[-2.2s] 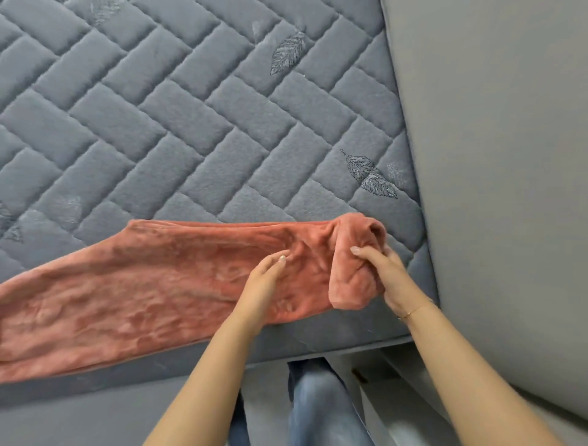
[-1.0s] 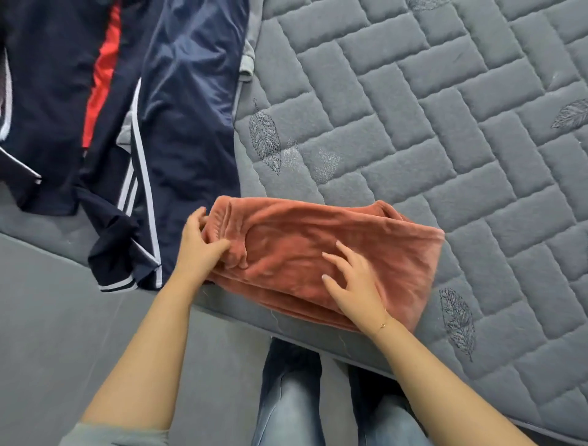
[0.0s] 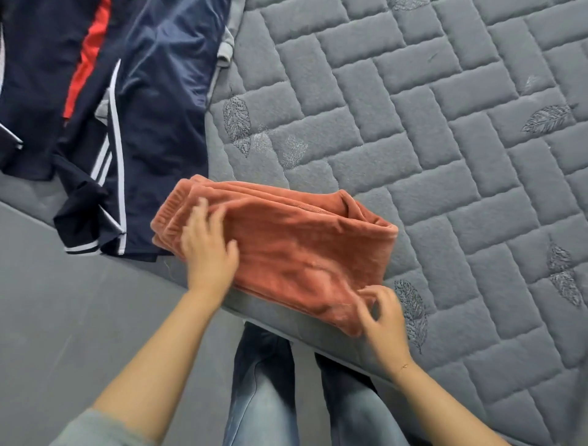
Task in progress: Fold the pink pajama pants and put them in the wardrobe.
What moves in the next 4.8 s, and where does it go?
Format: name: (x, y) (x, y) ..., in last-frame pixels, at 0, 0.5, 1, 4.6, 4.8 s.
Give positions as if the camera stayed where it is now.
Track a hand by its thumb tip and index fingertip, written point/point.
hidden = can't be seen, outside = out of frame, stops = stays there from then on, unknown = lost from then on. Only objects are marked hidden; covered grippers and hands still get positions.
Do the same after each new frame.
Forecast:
pink pajama pants: (280, 253) (276, 246) (211, 219) hidden hidden
left hand: (233, 247)/(219, 208) (314, 268)/(316, 256) (192, 269)/(161, 238) unknown
right hand: (356, 304)/(357, 292) (363, 254)/(354, 254) (181, 192)/(204, 184) unknown

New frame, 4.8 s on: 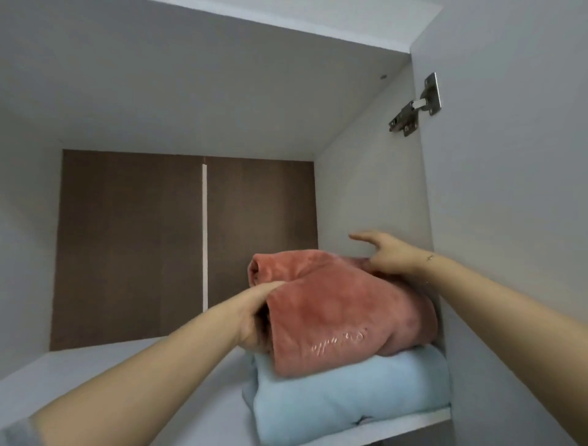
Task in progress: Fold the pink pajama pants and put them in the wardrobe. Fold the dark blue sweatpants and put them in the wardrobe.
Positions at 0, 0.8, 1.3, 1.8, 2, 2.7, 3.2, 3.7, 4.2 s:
pink pajama pants: (338, 311) (339, 328) (363, 312) (363, 312) hidden hidden hidden hidden hidden
left hand: (313, 296)/(310, 312) (302, 293)/(291, 286) (318, 290)/(328, 271) unknown
right hand: (357, 266)/(348, 240) (319, 292)/(317, 313) (388, 298)/(371, 298) unknown

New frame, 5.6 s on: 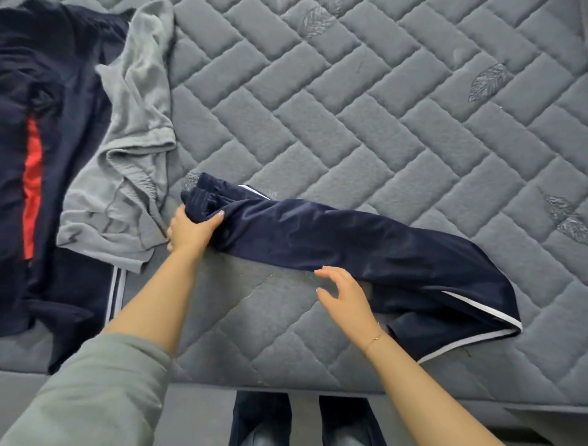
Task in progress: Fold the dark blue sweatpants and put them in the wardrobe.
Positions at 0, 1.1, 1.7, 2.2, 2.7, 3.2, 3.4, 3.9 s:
dark blue sweatpants with white side stripes: (363, 248) (439, 204) hidden hidden hidden hidden hidden (338, 193)

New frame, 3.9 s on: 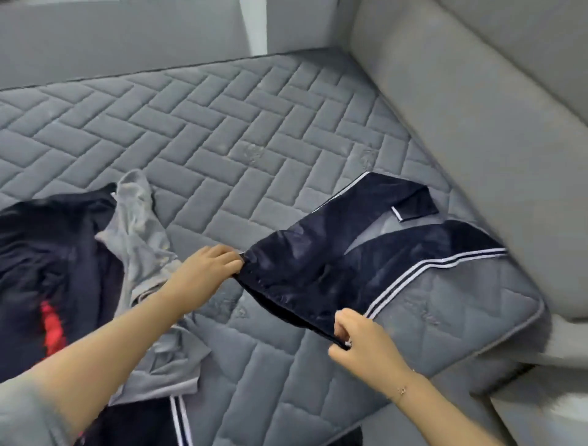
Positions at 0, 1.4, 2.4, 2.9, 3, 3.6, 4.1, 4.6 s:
dark blue sweatpants with white side stripes: (340, 257) (329, 307) (382, 321) (395, 310) (394, 306) (394, 301) (348, 268) (352, 250)
left hand: (219, 276)/(233, 275) (369, 336)/(369, 322) (466, 331)/(462, 317) (445, 283)/(432, 274) (445, 280)/(433, 276) (452, 284)/(445, 263) (381, 230)/(378, 225) (343, 226)/(332, 221)
right hand: (337, 345)/(346, 341) (415, 334)/(408, 328) (497, 288)/(492, 290) (490, 272)/(493, 274) (481, 266)/(482, 268) (474, 290)/(472, 270) (430, 242)/(422, 238) (407, 192)/(404, 194)

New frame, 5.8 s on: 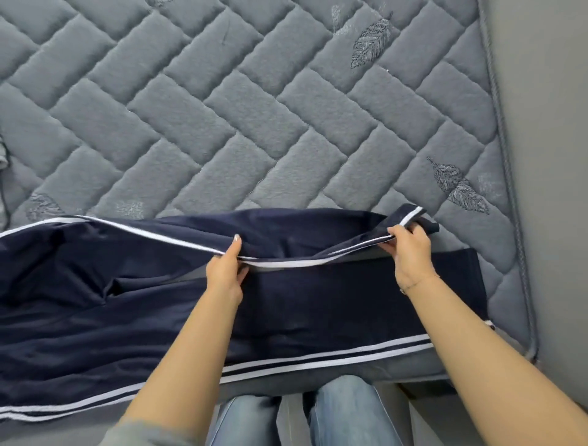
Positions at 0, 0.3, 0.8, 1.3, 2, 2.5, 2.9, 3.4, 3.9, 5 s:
dark blue sweatpants with white side stripes: (170, 303) (207, 344) (277, 335) (270, 338) (223, 339) (183, 338) (170, 347) (168, 349) (172, 349) (183, 335)
left hand: (240, 235)/(237, 242) (268, 271)/(265, 261) (302, 344)/(310, 339) (319, 360)/(323, 360) (71, 386)/(73, 374) (28, 303)/(20, 273) outside outside outside outside
right hand: (390, 229)/(394, 219) (480, 259)/(468, 244) (478, 323)/(471, 315) (445, 343)/(438, 338) (175, 376)/(170, 370) (100, 327)/(125, 323) (114, 335)/(144, 340) (113, 336)/(137, 341) (130, 353)/(146, 352) (199, 338)/(210, 339)

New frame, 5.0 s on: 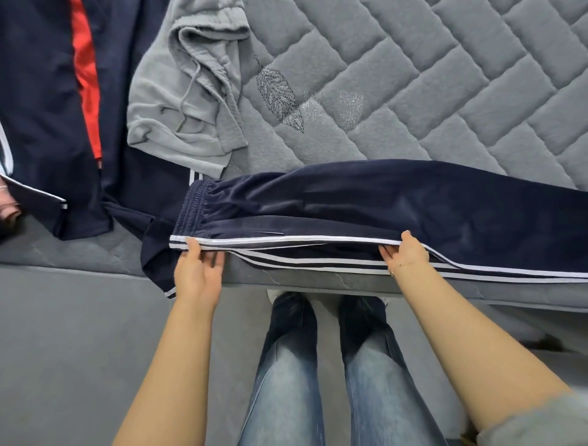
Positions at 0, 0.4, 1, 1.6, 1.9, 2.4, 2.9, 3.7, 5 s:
dark blue sweatpants with white side stripes: (400, 221) (410, 222) (387, 221) (437, 232) (402, 229) (436, 233) (354, 226) (373, 224) (319, 229)
left hand: (196, 237)/(202, 235) (233, 248)/(237, 252) (416, 263)/(418, 268) (451, 267)/(456, 272) (502, 276)/(502, 292) (502, 268)/(495, 246) (450, 246)/(448, 235) (438, 236)/(412, 229) (233, 241)/(222, 221)
right hand: (401, 230)/(398, 236) (404, 265)/(401, 262) (572, 252)/(547, 258) outside outside outside (540, 240)/(561, 217) (485, 269)/(474, 250) (341, 253)/(352, 213)

